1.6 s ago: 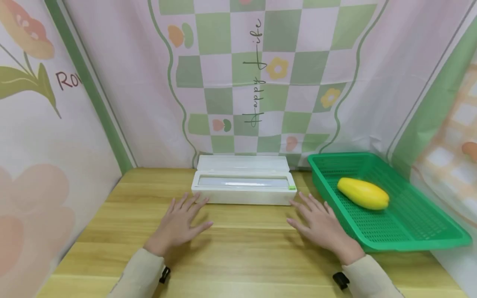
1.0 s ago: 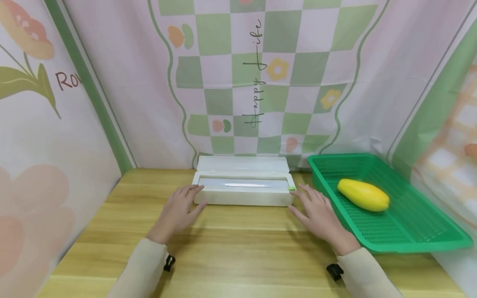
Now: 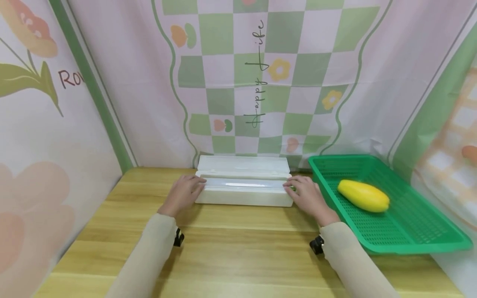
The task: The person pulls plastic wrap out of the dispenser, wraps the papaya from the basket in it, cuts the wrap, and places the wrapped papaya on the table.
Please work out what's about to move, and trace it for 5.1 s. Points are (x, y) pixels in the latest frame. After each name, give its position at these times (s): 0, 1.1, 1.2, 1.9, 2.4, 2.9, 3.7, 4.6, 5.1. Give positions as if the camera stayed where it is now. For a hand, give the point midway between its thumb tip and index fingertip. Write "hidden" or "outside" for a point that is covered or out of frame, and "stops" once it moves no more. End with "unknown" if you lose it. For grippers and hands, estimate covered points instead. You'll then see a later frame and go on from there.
clear plastic wrap sheet: (244, 185) (244, 185) (244, 185) (244, 181) (244, 179) (245, 177) (245, 172) (245, 168) (246, 165)
left hand: (216, 183) (216, 184) (216, 184) (216, 177) (215, 172) (213, 164) (211, 155) (207, 145) (205, 140)
right hand: (294, 187) (294, 187) (293, 188) (293, 181) (296, 174) (299, 166) (303, 159) (309, 150) (314, 145)

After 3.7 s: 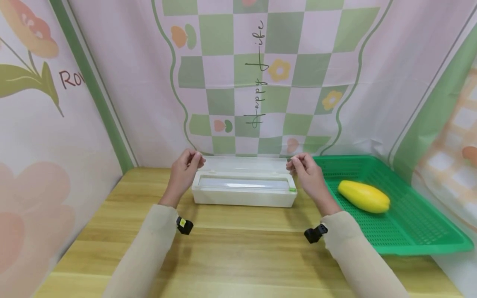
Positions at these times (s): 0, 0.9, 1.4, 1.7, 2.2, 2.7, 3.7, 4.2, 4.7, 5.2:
clear plastic wrap sheet: (244, 172) (245, 168) (245, 165) (245, 164) (246, 161) (247, 156) (248, 152) (248, 161) (249, 174) (249, 183)
left hand: (211, 155) (207, 145) (205, 140) (203, 135) (199, 128) (197, 120) (193, 116) (190, 134) (192, 151) (197, 163)
right hand: (303, 159) (309, 150) (313, 145) (316, 141) (319, 133) (324, 125) (331, 118) (337, 139) (338, 162) (331, 180)

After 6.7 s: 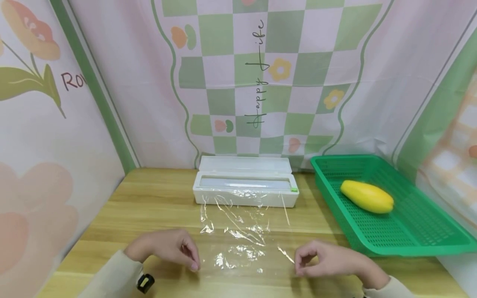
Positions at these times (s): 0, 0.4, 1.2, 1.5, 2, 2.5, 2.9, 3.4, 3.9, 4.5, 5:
yellow papaya: (367, 197) (367, 197) (367, 197) (367, 197) (367, 197) (367, 197) (367, 197) (367, 198) (367, 198) (365, 176) (342, 167)
clear plastic wrap sheet: (246, 232) (244, 240) (244, 246) (244, 247) (245, 248) (243, 251) (239, 256) stops
left hand: (207, 268) (207, 279) (218, 254) (218, 252) (217, 246) stops
right hand: (311, 275) (307, 288) (300, 286) (300, 282) (312, 241) (351, 180) (373, 178) (378, 191) (378, 191) (376, 170) (352, 162)

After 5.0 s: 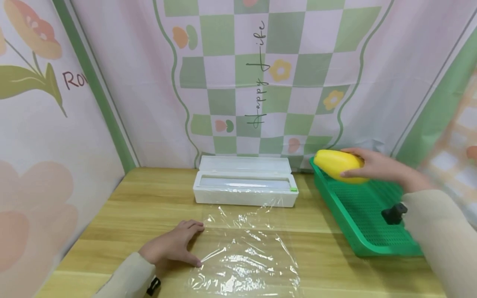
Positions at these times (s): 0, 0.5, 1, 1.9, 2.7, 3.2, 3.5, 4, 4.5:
yellow papaya: (341, 166) (298, 177) (266, 200) (241, 238) stops
clear plastic wrap sheet: (244, 248) (244, 248) (244, 248) (244, 248) (244, 248) (244, 248) (244, 248) (244, 248) (243, 259)
right hand: (351, 162) (309, 176) (277, 198) (252, 236) (251, 239) (256, 235) (268, 233) (292, 262) (297, 294)

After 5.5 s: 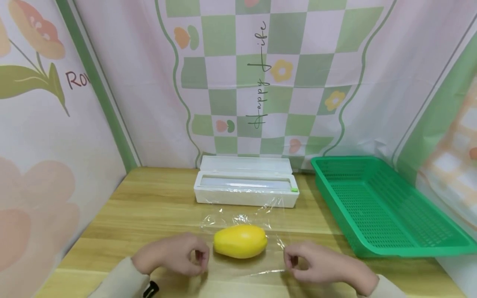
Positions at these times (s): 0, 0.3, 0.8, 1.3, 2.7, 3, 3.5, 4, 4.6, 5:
yellow papaya: (240, 241) (240, 241) (240, 241) (240, 238) (241, 225) (241, 225) (242, 231) (243, 230) (243, 225) (242, 219)
clear plastic wrap sheet: (244, 237) (245, 229) (245, 225) (245, 223) (244, 213) (244, 213) (244, 215) (245, 215) (244, 211) (245, 209)
left hand: (212, 269) (214, 252) (218, 238) (223, 231) (236, 218) (238, 223) (238, 229) (242, 232) (241, 224) (239, 220)
right hand: (301, 271) (300, 252) (296, 240) (281, 231) (272, 217) (265, 223) (265, 231) (265, 234) (265, 227) (263, 221)

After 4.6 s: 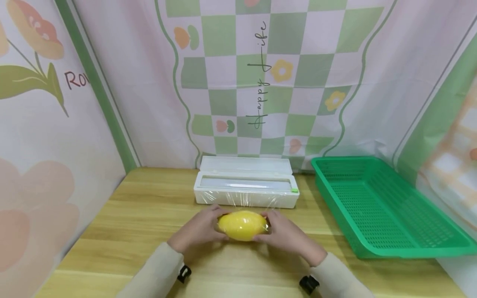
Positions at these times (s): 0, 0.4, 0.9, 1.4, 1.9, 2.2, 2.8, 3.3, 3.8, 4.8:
yellow papaya: (243, 225) (242, 219) (243, 215) (242, 210) (242, 209) (242, 210) (243, 210) (242, 213) (242, 214) (245, 209)
left hand: (241, 225) (239, 220) (239, 215) (236, 206) (235, 206) (232, 207) (229, 208) (228, 207) (239, 216) (243, 211)
right hand: (265, 227) (263, 222) (268, 213) (267, 209) (271, 208) (273, 206) (275, 204) (292, 193) (284, 204) (298, 187)

